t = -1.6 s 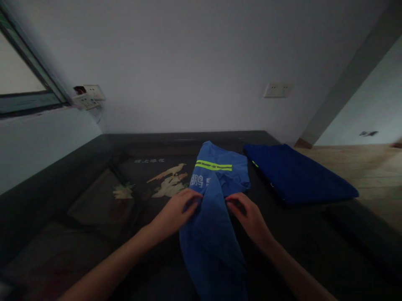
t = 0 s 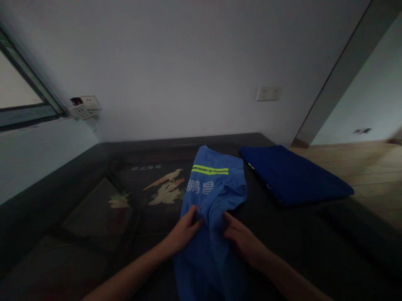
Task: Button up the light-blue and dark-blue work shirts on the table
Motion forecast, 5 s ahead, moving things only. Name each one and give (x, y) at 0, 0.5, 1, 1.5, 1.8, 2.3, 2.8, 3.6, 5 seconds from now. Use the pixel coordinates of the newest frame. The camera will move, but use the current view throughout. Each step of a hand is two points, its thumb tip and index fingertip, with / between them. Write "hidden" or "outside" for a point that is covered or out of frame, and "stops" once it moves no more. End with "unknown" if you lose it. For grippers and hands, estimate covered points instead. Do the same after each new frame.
light-blue work shirt with reflective stripe: (210, 216) (210, 201) (201, 220) (203, 222) (199, 216) (191, 215) (190, 214) (196, 220) (194, 208)
right hand: (221, 235)/(210, 212) (294, 205)/(288, 195) (318, 259)/(308, 243) (238, 196)/(232, 188) (226, 188)/(223, 179) (234, 187)/(233, 181) (239, 189)/(237, 185) (324, 225)/(325, 221) (223, 180)/(221, 177)

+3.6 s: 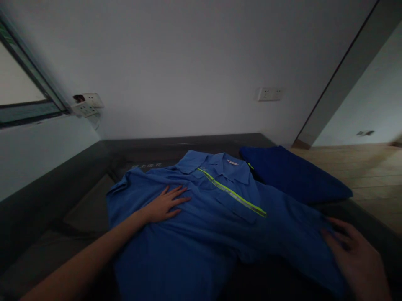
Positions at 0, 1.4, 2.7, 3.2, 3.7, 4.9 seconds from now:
light-blue work shirt with reflective stripe: (195, 217) (193, 206) (194, 217) stops
right hand: (320, 226)/(322, 222) (223, 179)/(221, 176) (231, 196)/(230, 199) (225, 206)/(228, 208) (230, 201)/(229, 203) (230, 202)/(228, 204)

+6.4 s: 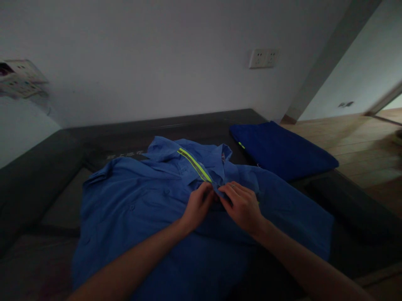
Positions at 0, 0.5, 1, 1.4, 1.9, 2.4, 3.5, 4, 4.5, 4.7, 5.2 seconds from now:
light-blue work shirt with reflective stripe: (180, 207) (180, 208) (179, 208) (179, 207) (192, 213) (192, 214) (190, 229) (189, 227) (191, 231) stops
left hand: (214, 191)/(215, 195) (216, 192)/(215, 195) (214, 191)/(214, 197) (214, 190)/(212, 196) (203, 179)/(206, 178) (192, 182)/(193, 177) (195, 203)/(195, 193) (192, 202)/(198, 201) (197, 203)/(199, 202) (197, 200)/(198, 204) (197, 200)/(197, 206)
right hand: (222, 192)/(217, 194) (223, 193)/(217, 194) (221, 194)/(216, 196) (218, 196)/(213, 199) (237, 173)/(235, 173) (245, 165)/(244, 166) (207, 196)/(197, 179) (204, 198)/(206, 195) (204, 196)/(204, 196) (202, 198)/(202, 198) (203, 196)/(206, 200)

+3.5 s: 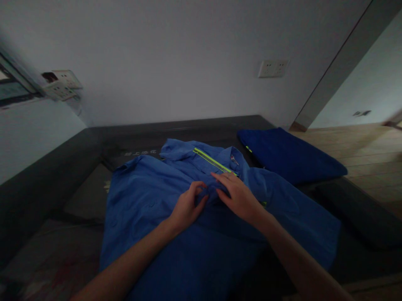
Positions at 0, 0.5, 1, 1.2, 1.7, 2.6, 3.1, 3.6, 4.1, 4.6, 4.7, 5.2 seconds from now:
left hand: (206, 196)/(206, 187) (204, 195)/(209, 195) (208, 196)/(210, 196) (208, 194)/(209, 197) (208, 194)/(208, 199) (206, 194)/(208, 192) (208, 194)/(210, 190) (205, 192)/(207, 183) (189, 187)/(191, 186) (184, 197)/(186, 196) (182, 196)/(184, 195) (181, 199)/(183, 197)
right hand: (217, 191)/(209, 175) (214, 193)/(215, 190) (214, 191)/(213, 191) (212, 192)/(212, 192) (213, 190)/(216, 194) (217, 188)/(215, 193) (215, 192)/(213, 196) (219, 188)/(216, 190) (234, 173)/(232, 176) (197, 196)/(186, 192) (189, 197)/(185, 192) (185, 196)/(189, 197)

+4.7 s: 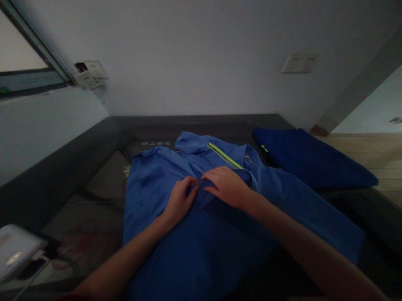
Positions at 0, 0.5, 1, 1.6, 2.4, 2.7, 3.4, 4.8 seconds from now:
right hand: (205, 189)/(201, 183) (200, 187)/(204, 189) (203, 188)/(200, 187) (205, 185)/(205, 186) (204, 185)/(204, 187) (206, 185)/(206, 186) (214, 180)/(213, 181) (208, 187)/(206, 185)

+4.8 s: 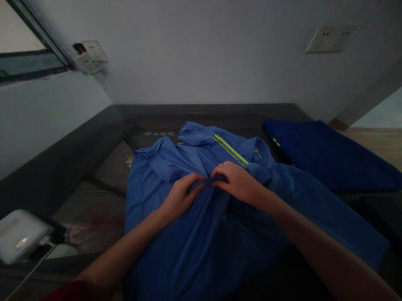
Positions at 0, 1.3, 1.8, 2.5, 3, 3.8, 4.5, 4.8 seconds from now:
left hand: (204, 185)/(207, 184) (205, 186)/(204, 186) (204, 184)/(204, 187) (201, 185)/(200, 188) (205, 185)/(206, 174) (205, 189)/(204, 187) (199, 181)/(203, 175) (202, 184)/(204, 183)
right hand: (213, 183)/(211, 181) (209, 187)/(209, 187) (209, 185)/(208, 184) (205, 185)/(206, 187) (211, 179)/(209, 178) (211, 186)/(207, 189) (243, 169)/(237, 169) (246, 171)/(241, 170)

